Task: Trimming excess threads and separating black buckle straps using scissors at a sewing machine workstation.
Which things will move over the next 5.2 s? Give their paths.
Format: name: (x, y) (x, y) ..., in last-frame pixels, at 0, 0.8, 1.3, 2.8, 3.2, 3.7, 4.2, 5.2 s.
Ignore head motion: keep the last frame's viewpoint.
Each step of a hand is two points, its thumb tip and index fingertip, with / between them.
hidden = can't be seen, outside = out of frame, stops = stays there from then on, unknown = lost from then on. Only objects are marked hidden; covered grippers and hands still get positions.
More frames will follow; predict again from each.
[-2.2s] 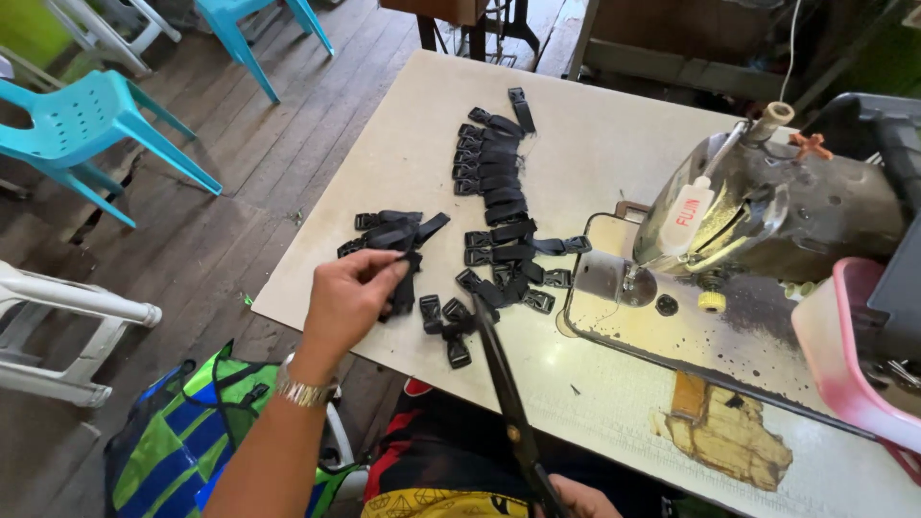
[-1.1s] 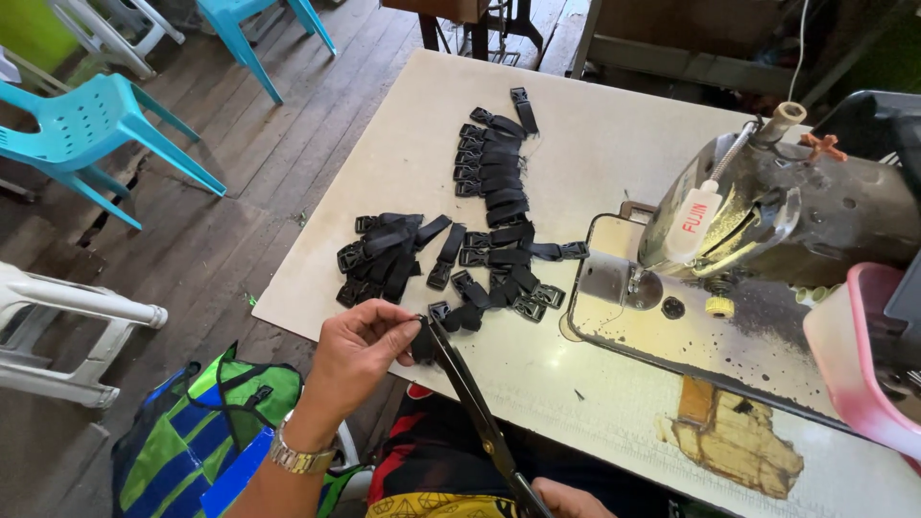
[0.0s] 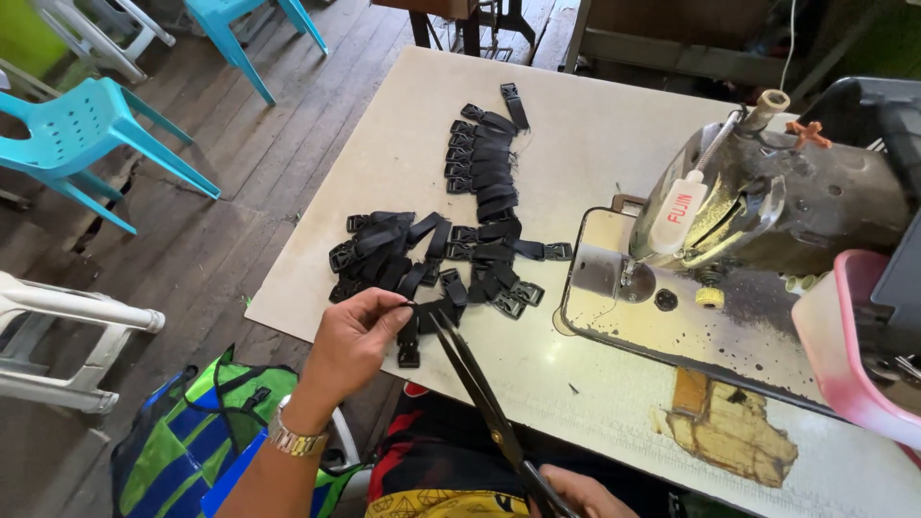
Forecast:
large black scissors: (495, 427) (474, 415) (478, 410) (468, 413) (465, 409) (476, 402) (498, 414) (482, 399)
left hand: (408, 313)/(408, 314) (404, 316)/(405, 312) (391, 304)/(392, 307) (394, 314)/(369, 342) (393, 317)/(370, 345) (380, 290)/(374, 245) (420, 299)/(422, 298) (419, 287)/(415, 286)
right hand: (535, 504)/(540, 512) (525, 504)/(517, 508) (530, 501)/(513, 500) (529, 487)/(514, 496) (508, 494)/(504, 491) (531, 494)/(511, 491) (552, 501)/(527, 500) (532, 482)/(514, 490)

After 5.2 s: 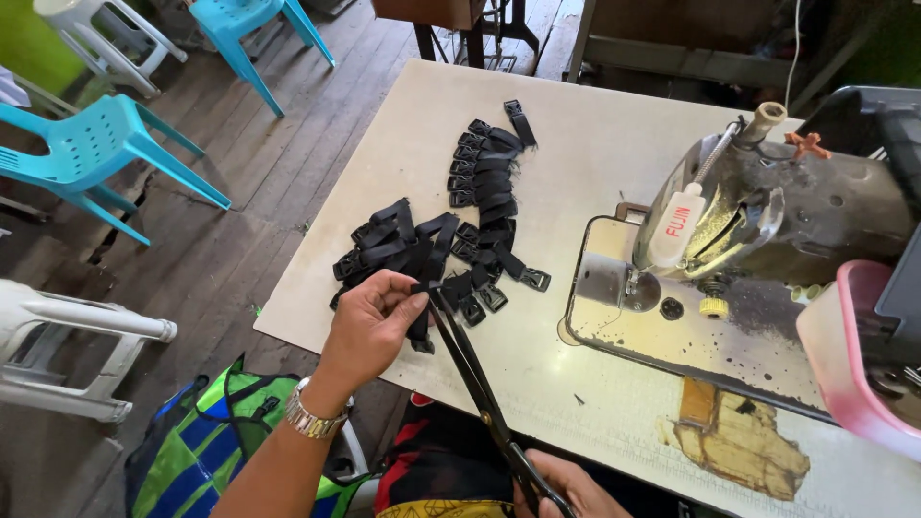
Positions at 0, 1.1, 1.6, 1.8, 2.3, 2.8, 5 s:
large black scissors: (488, 410) (532, 404) (494, 410) (482, 414) (477, 407) (479, 409) hidden
chain of sewn-together black buckle straps: (494, 213) (493, 213) (491, 214) (488, 213) (485, 211) (485, 212) (540, 224)
left hand: (425, 299)/(420, 297) (465, 314)/(441, 281) (416, 304)/(425, 287) (409, 300)/(416, 287) (410, 303)/(408, 283) (417, 299)/(413, 273) (469, 323)/(466, 331)
right hand: (539, 494)/(521, 503) (575, 491)/(549, 503) (548, 502)/(519, 504) (536, 498)/(518, 503) (526, 495)/(513, 501) (516, 491)/(512, 497) unknown

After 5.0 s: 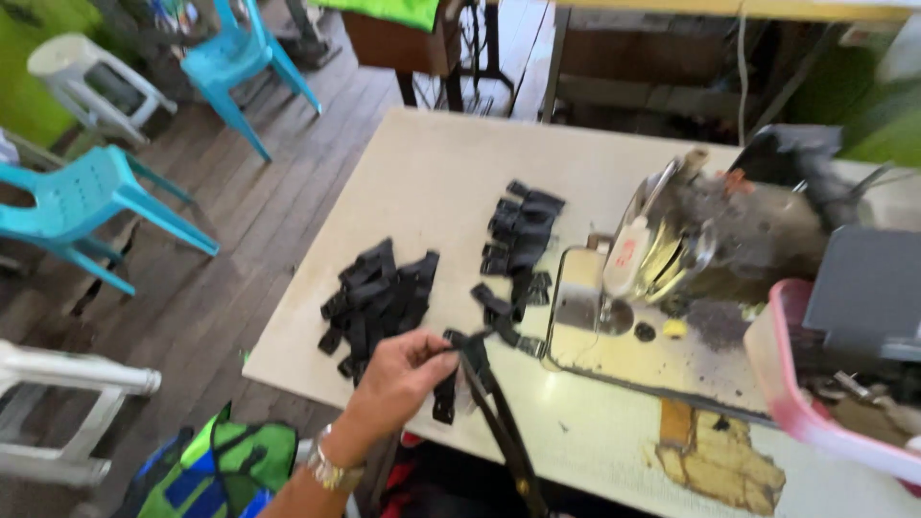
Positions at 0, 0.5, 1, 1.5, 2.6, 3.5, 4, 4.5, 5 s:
large black scissors: hidden hidden (504, 463) (495, 461) (525, 450) (494, 446) (528, 436) (497, 445) (492, 446)
left hand: (456, 358)/(453, 366) (443, 346)/(443, 353) (439, 369)/(437, 362) (432, 366)/(431, 355) (452, 352)/(433, 318) (433, 344)/(434, 343) (470, 355)/(450, 301) (432, 330)/(438, 326) (426, 327)/(439, 318)

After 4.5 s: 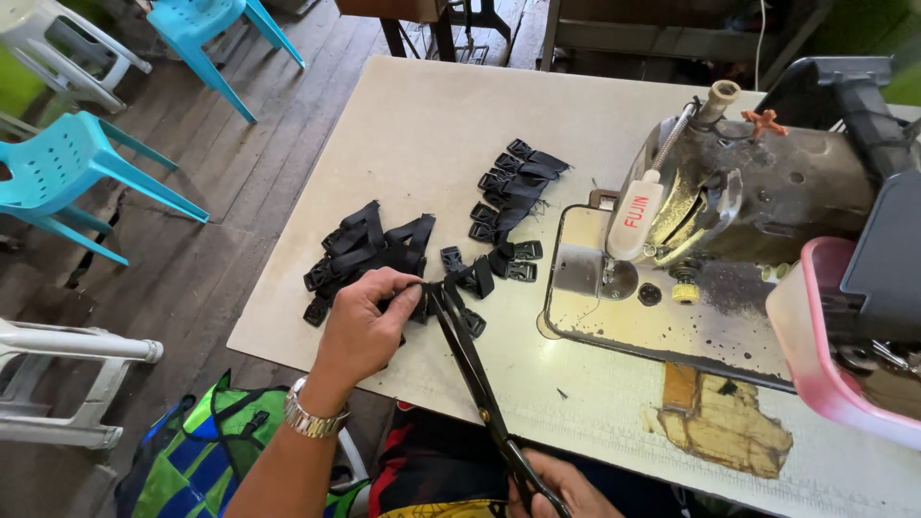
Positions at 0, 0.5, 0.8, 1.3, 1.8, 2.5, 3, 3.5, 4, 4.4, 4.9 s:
large black scissors: (488, 407) (483, 408) (482, 407) (490, 402) (511, 405) (477, 398) (477, 396) (514, 388) (481, 398) stops
left hand: (417, 293)/(423, 288) (410, 290)/(424, 280) (413, 297)/(425, 276) (404, 282)/(406, 260) (430, 281)/(446, 266) (421, 275)/(419, 277) (425, 279)/(425, 275) (450, 293)/(449, 262) (419, 267)/(424, 278) (422, 273)/(427, 278) (420, 276)/(424, 285)
right hand: (534, 497)/(518, 499) (530, 497)/(516, 499) (525, 487)/(514, 502) (529, 495)/(522, 496) (557, 494)/(531, 506) (517, 480)/(501, 490) (512, 486)/(500, 489) (542, 478)/(524, 486) (519, 485)/(505, 495) (515, 486)/(500, 489) (506, 489)/(507, 490)

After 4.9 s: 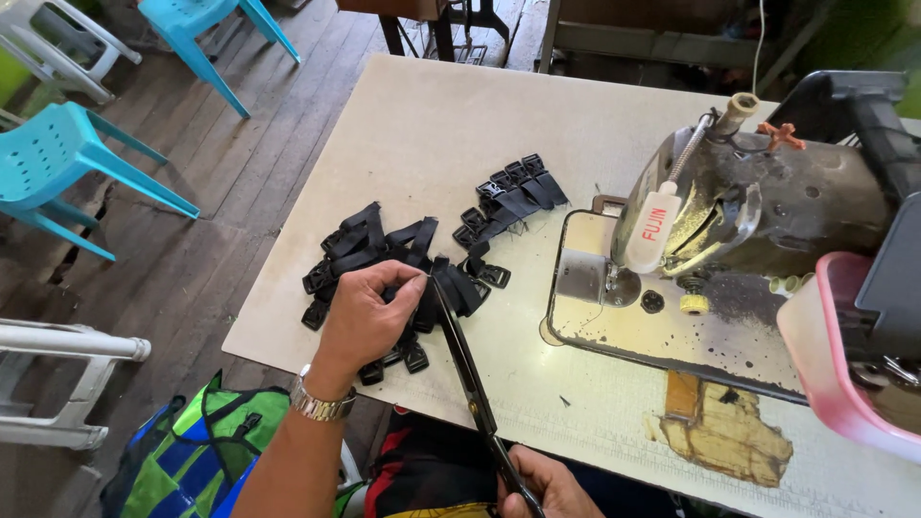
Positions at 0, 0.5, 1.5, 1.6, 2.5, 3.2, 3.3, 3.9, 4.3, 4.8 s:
large black scissors: (479, 404) (501, 403) (535, 417) (540, 420) (480, 413) (474, 408) (472, 409) (486, 410) (493, 407) (467, 406)
chain of sewn-together black buckle straps: (504, 211) (504, 211) (516, 228) (523, 229) (513, 227) (514, 230) (514, 230) (513, 231) (510, 233) (505, 235)
pile of black buckle straps: (361, 250) (361, 250) (359, 251) (359, 247) (384, 245) stops
left hand: (421, 280)/(425, 289) (427, 289)/(432, 265) (452, 261)/(470, 260) (452, 261)/(474, 255) (423, 286)/(426, 284) (421, 293)/(422, 289) (417, 291)/(419, 288) (387, 285)/(401, 277) (431, 285)/(422, 272) (415, 283)/(415, 288)
right hand: (507, 498)/(506, 498) (536, 501)/(517, 503) (546, 510)/(549, 517) (538, 500)/(540, 498) (530, 496)/(504, 510) (500, 500)/(504, 500) (502, 501)/(502, 503) (525, 500)/(507, 503) (532, 494)/(508, 505) (500, 485)/(482, 495)

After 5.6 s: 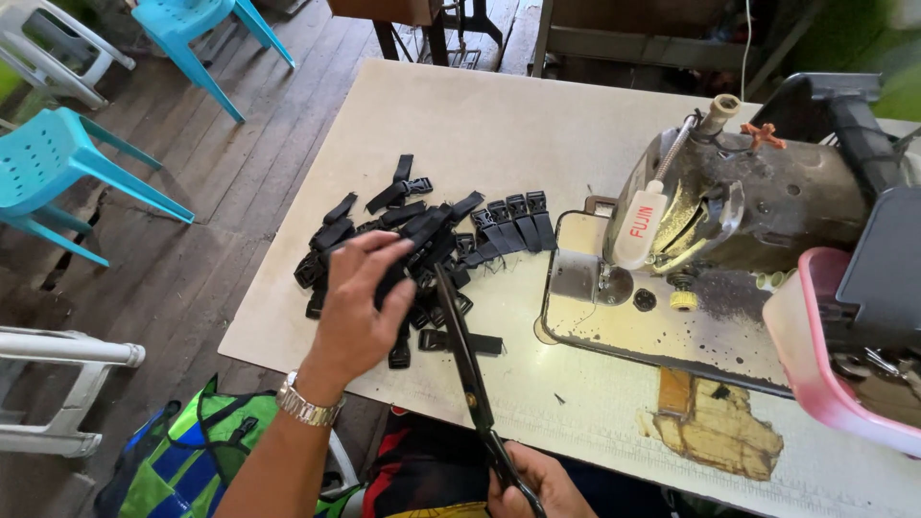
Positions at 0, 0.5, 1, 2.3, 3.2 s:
large black scissors: (476, 397) (479, 405) (464, 398) (502, 391) (460, 395)
chain of sewn-together black buckle straps: (501, 235) (500, 235) (493, 244) (497, 244) (485, 253)
left hand: (412, 283)/(410, 243) (423, 273)/(423, 266) (417, 280)/(413, 275) (448, 302)/(425, 245) (415, 277)/(413, 268)
right hand: (506, 489)/(497, 492) (517, 485)/(493, 495) (499, 483)/(480, 490) (531, 490)/(517, 493) (495, 478)/(479, 491)

